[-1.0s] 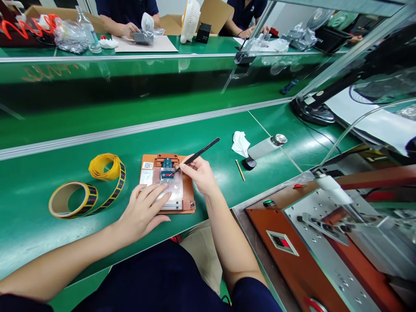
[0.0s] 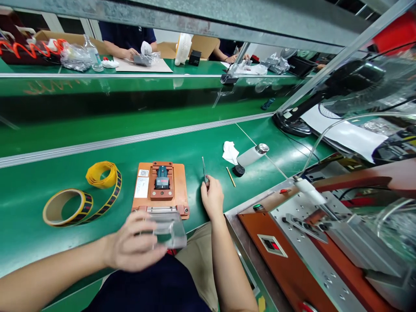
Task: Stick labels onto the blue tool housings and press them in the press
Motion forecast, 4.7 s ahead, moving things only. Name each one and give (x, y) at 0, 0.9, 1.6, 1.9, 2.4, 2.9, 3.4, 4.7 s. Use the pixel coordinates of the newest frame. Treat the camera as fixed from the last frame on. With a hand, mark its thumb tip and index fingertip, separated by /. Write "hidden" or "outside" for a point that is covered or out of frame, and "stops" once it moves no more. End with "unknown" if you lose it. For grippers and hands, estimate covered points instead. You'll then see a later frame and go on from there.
black tweezers: (205, 172) (207, 181) stops
clear hinged jig cover: (166, 231) (164, 234) (163, 231) (161, 233) (154, 236) stops
blue tool housing: (162, 179) (158, 172) (152, 174) (153, 176) (152, 179) (169, 193) (155, 193) (159, 185)
left hand: (158, 239)/(162, 248) (153, 251)/(165, 246) (151, 247)/(166, 244) (151, 246)/(164, 244) (147, 169)/(146, 152) (172, 174)/(172, 160) (165, 163)/(165, 169) (179, 188)/(169, 157)
right hand: (205, 182)/(204, 176) (167, 182)/(159, 181) (166, 179)/(157, 177) (166, 170)/(159, 168) (153, 188)/(160, 168) (173, 191)/(183, 189) (174, 174)/(158, 186) (164, 199)/(179, 176)

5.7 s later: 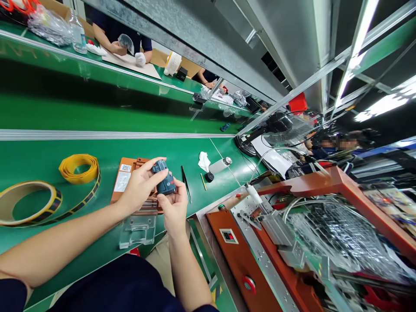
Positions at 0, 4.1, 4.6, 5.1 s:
blue tool housing: (164, 178) (213, 226) (217, 226) (336, 305)
left hand: (169, 171)/(166, 159) (198, 238)/(203, 223) (195, 222)/(202, 214) (259, 257)/(270, 248)

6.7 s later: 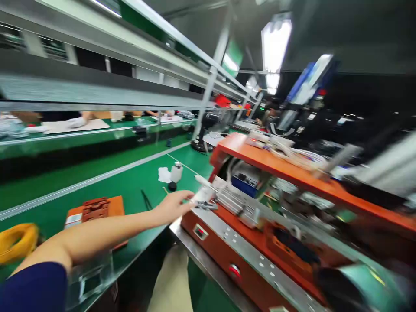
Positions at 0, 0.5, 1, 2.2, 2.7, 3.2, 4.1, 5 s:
blue tool housing: hidden (86, 201) outside outside stops
yellow label roll with coiled backing strip: (16, 244) (16, 244) (16, 244) outside outside outside (10, 228) (10, 228)
left hand: (196, 209)/(195, 202) (70, 215)/(72, 199) outside (33, 222)/(21, 210) outside (7, 232)/(25, 214) (96, 204)/(97, 204) (93, 198)/(98, 206)

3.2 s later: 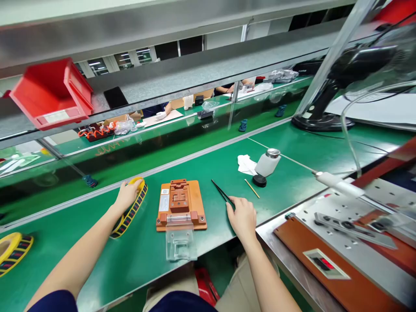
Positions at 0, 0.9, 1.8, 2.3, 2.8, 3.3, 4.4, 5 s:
yellow label roll with coiled backing strip: (125, 215) (139, 188) stops
left hand: (137, 189)/(143, 180) (181, 183)/(181, 183) (179, 178)/(182, 185) stops
right hand: (230, 202)/(230, 198) (232, 202)/(232, 198) (201, 176)/(201, 177) (198, 178)/(196, 181) stops

